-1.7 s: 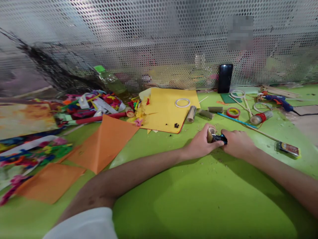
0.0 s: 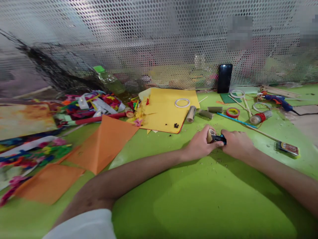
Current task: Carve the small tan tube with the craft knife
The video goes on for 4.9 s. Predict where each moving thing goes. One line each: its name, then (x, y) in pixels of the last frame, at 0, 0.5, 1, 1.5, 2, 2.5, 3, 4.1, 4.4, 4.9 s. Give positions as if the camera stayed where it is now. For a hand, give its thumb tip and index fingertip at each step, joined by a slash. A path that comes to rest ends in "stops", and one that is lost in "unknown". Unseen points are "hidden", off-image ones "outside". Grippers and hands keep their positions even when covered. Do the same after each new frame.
small tan tube: (210, 135) (209, 135) (209, 134) (209, 136) (209, 133) (209, 134) (208, 128) (211, 144) stops
blue and black craft knife: (222, 139) (222, 138) (222, 139) (222, 139) (222, 138) (222, 139) (227, 133) (224, 141) stops
left hand: (224, 145)/(214, 135) (225, 143)/(213, 135) (224, 144)/(214, 131) (224, 145)/(213, 136) (223, 142)/(214, 131) (223, 144)/(215, 130) (213, 137)/(214, 124) (223, 151)/(221, 138) (223, 154)/(220, 138) (222, 149)/(215, 139)
right hand: (223, 143)/(224, 140) (223, 141)/(224, 139) (223, 143)/(223, 139) (222, 142)/(223, 140) (222, 142)/(223, 138) (222, 143)/(223, 140) (220, 132)/(225, 129) (213, 149)/(220, 137) (212, 148)/(219, 138) (213, 145)/(222, 142)

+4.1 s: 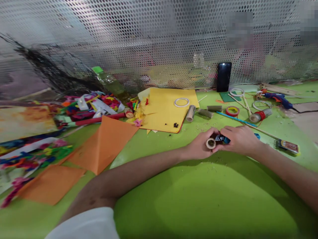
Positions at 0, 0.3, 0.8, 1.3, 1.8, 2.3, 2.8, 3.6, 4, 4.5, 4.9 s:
left hand: (223, 149)/(221, 137) (223, 152)/(219, 137) (222, 147)/(215, 138) (223, 151)/(215, 136) (221, 149)/(214, 137) (219, 148)/(213, 134) (220, 152)/(215, 135) (221, 150)/(214, 135) (224, 150)/(214, 135) (219, 151)/(216, 133) (219, 150)/(217, 131)

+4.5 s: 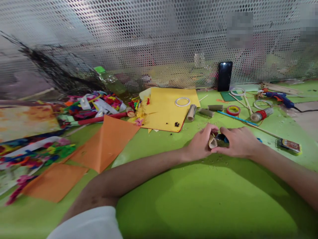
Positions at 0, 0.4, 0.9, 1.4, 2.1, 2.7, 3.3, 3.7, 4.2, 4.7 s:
small tan tube: (213, 142) (212, 141) (211, 141) (212, 140) (211, 140) (212, 141) (211, 141) (211, 141) (211, 135) (219, 134)
blue and black craft knife: (224, 138) (223, 139) (223, 141) (223, 138) (222, 141) (222, 139) (222, 140) (222, 142) (225, 133) (231, 128)
left hand: (221, 150)/(217, 132) (220, 149)/(218, 130) (222, 147)/(216, 130) (221, 149)/(218, 130) (223, 146)/(216, 129) (218, 149)/(219, 129) (223, 148)/(218, 129) (222, 146)/(217, 129) (216, 141)/(215, 125) (217, 139)/(223, 123)
right hand: (212, 147)/(221, 135) (210, 146)/(221, 134) (210, 147)/(220, 138) (210, 147)/(221, 133) (211, 143)/(221, 141) (210, 148)/(220, 133) (211, 145)/(221, 137) (211, 144)/(220, 141) (213, 140)/(225, 132) (217, 138)/(230, 128)

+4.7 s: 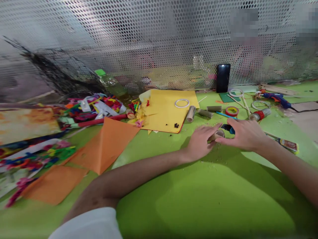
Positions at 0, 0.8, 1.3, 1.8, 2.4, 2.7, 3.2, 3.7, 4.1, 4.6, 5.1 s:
small tan tube: (218, 135) (217, 136) (217, 131) (215, 131) (212, 141) (212, 138) (213, 138) (212, 143) (213, 142) (213, 141) (213, 139)
blue and black craft knife: (230, 129) (231, 132) (230, 129) (232, 127) (226, 135) (225, 135) (226, 134) (222, 139) (222, 138) stops
left hand: (216, 140)/(222, 124) (223, 142)/(221, 130) (217, 136)/(223, 122) (224, 143)/(220, 132) (226, 155)/(219, 138) (224, 152)/(220, 138) (226, 156)/(223, 149) (225, 161)/(219, 155) (227, 159)/(222, 147) (225, 158)/(223, 143) (226, 154)/(222, 140)
right hand: (216, 139)/(229, 129) (218, 139)/(229, 131) (218, 135)/(230, 128) (220, 133)/(230, 126) (213, 147)/(223, 134) (212, 142)/(223, 133) (212, 142)/(224, 133) (210, 153)/(220, 137) (211, 148)/(220, 136) (210, 146)/(219, 137) (210, 143)/(220, 137)

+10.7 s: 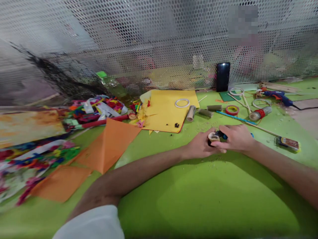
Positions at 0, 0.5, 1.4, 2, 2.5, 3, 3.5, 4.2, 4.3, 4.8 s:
small tan tube: (214, 137) (211, 137) (210, 139) (209, 140) (211, 140) (211, 141) (217, 150) (215, 150) (215, 151) (215, 153)
blue and black craft knife: (223, 135) (227, 132) (225, 133) (225, 133) (246, 130) (242, 131) (233, 137) stops
left hand: (226, 154)/(218, 141) (212, 142)/(216, 137) (208, 144)/(215, 142) (210, 142)/(214, 143) (212, 142)/(213, 143) (217, 144)/(213, 144) (220, 151)/(228, 139) stops
right hand: (211, 144)/(220, 135) (215, 136)/(224, 130) (215, 145)/(224, 136) (215, 152)/(217, 132) (241, 111)/(245, 121) (241, 111)/(241, 119) (231, 116)/(222, 117) stops

